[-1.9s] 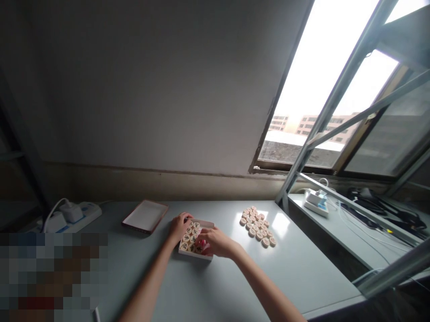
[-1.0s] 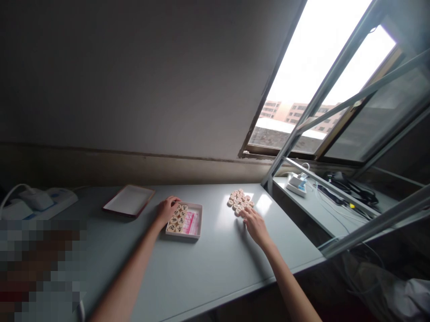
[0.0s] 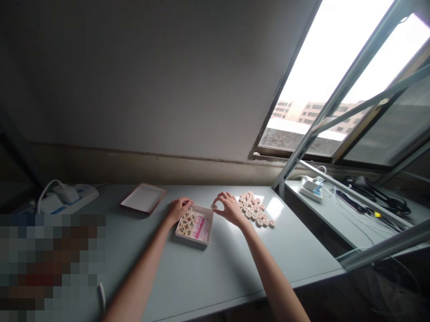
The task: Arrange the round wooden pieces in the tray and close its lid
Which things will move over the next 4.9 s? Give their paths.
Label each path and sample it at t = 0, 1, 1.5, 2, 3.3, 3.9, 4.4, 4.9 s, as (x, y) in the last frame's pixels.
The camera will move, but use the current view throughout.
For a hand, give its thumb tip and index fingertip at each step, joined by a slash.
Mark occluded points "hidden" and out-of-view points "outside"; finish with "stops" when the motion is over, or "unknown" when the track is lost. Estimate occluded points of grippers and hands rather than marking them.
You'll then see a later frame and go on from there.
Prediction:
round wooden chess piece: hidden (193, 218) (218, 213) hidden hidden hidden hidden hidden
round wooden chess piece: hidden hidden hidden hidden hidden (188, 210) (231, 216) hidden
right hand: (214, 210)/(215, 204) (196, 231)/(192, 222) (217, 218)/(217, 213) (238, 217)/(232, 216) (237, 219)/(238, 216) (192, 214)/(190, 206) (234, 219)/(229, 213) (264, 234)/(256, 222)

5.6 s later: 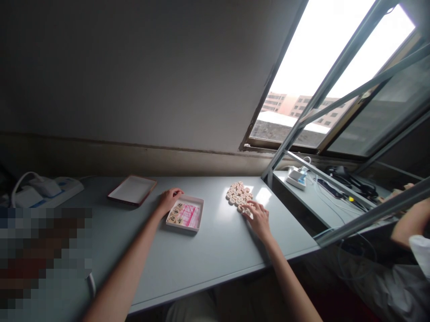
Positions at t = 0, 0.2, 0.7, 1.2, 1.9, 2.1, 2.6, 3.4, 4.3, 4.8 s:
round wooden chess piece: hidden hidden hidden hidden (232, 213) (248, 210) hidden hidden hidden hidden
round wooden chess piece: hidden hidden hidden hidden hidden hidden hidden (176, 213) (176, 209) (230, 205)
right hand: (246, 212)/(243, 206) (247, 210)/(247, 203) (246, 211)/(244, 209) (202, 215)/(198, 209) (233, 214)/(234, 211) (247, 213)/(246, 206) (191, 222)/(186, 213) (221, 210)/(220, 207) (176, 215)/(173, 209) (233, 207)/(230, 200)

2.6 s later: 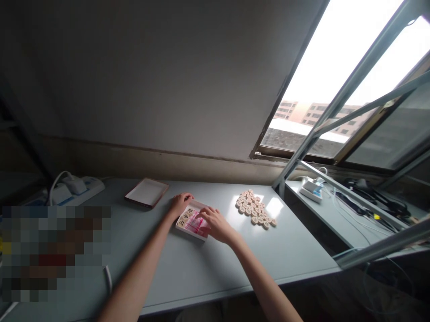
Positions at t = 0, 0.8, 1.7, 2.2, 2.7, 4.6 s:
square white cardboard tray: (193, 220) (195, 222) (194, 222) (194, 223) (193, 224) (198, 237)
folded pink and white sheet: (195, 223) (195, 223) (195, 223) (195, 223) (195, 223) (237, 250)
round wooden chess piece: hidden (187, 219) (187, 214) (241, 214) (241, 216) hidden
left hand: (191, 198)/(194, 200) (192, 198)/(194, 200) (191, 198)/(193, 200) (191, 198)/(194, 200) (191, 198)/(194, 199) (198, 213)/(198, 210)
right hand: (201, 229)/(197, 219) (232, 218)/(231, 215) (187, 220)/(184, 214) (243, 216)/(241, 209) (194, 225)/(190, 219) (242, 246)/(240, 236)

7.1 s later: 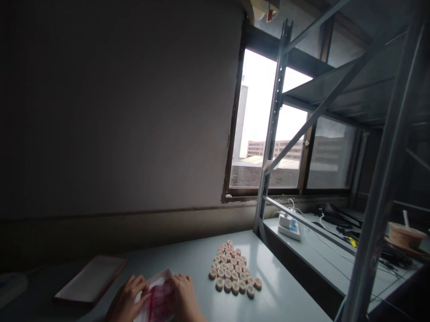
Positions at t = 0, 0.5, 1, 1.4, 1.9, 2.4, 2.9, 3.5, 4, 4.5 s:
square white cardboard tray: (155, 298) (155, 298) (155, 298) (155, 298) (157, 300) (158, 310) (159, 319) outside outside outside
round wooden chess piece: hidden hidden hidden (219, 285) (209, 288) (198, 291) (187, 294) (156, 303) hidden hidden
left hand: (150, 292)/(148, 296) (151, 290)/(150, 289) (145, 291)/(152, 293) (143, 281)/(145, 261) (149, 281)/(150, 276) (153, 284)/(153, 284) (148, 293)/(150, 291) (152, 293)/(154, 293) (160, 300)/(155, 298) (158, 302)/(156, 299)
right hand: (171, 294)/(165, 289) (171, 294)/(164, 274) (168, 292)/(166, 295) (186, 274)/(183, 267) (215, 286)/(211, 276) (208, 288)/(203, 286) (193, 301)/(187, 293) (159, 306)/(154, 304) (212, 290)/(206, 282) (196, 298)/(194, 292)

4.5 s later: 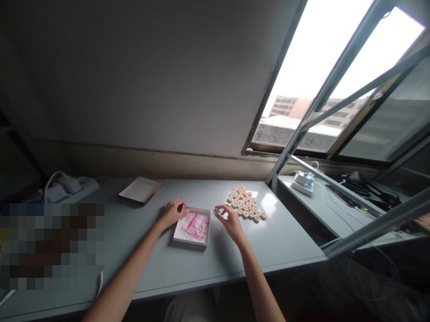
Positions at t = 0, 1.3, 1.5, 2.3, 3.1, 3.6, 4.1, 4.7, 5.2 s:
round wooden chess piece: (216, 211) (190, 209) stops
round wooden chess piece: hidden hidden hidden hidden hidden (230, 214) (199, 208) stops
left hand: (187, 211)/(185, 209) (193, 244)/(197, 231) (192, 243)/(194, 233) (192, 216)/(196, 205) (191, 206)/(191, 203) stops
right hand: (217, 214)/(215, 210) (200, 224)/(199, 216) (200, 223)/(199, 215) (205, 210)/(203, 214) (229, 202)/(230, 194) (232, 214)/(231, 211) (196, 210)/(196, 206) (197, 208)/(197, 206) (227, 203)/(226, 195)

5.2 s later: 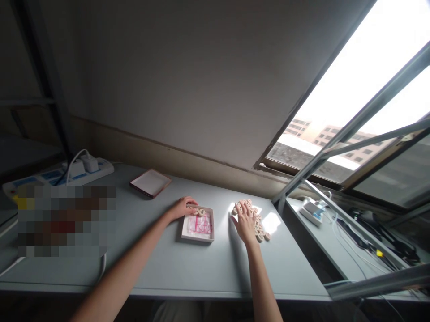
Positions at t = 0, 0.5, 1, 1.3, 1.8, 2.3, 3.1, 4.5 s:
round wooden chess piece: hidden (226, 223) (209, 214) (209, 213) (209, 213) (209, 213) hidden hidden
round wooden chess piece: hidden hidden hidden hidden hidden (217, 218) (189, 217) (189, 217)
right hand: (234, 214)/(234, 206) (230, 221)/(229, 221) (213, 214)/(212, 214) (214, 214)/(213, 217) (237, 213)/(237, 207) (223, 218)/(220, 213) (192, 219)/(192, 216) (202, 217)/(200, 211)

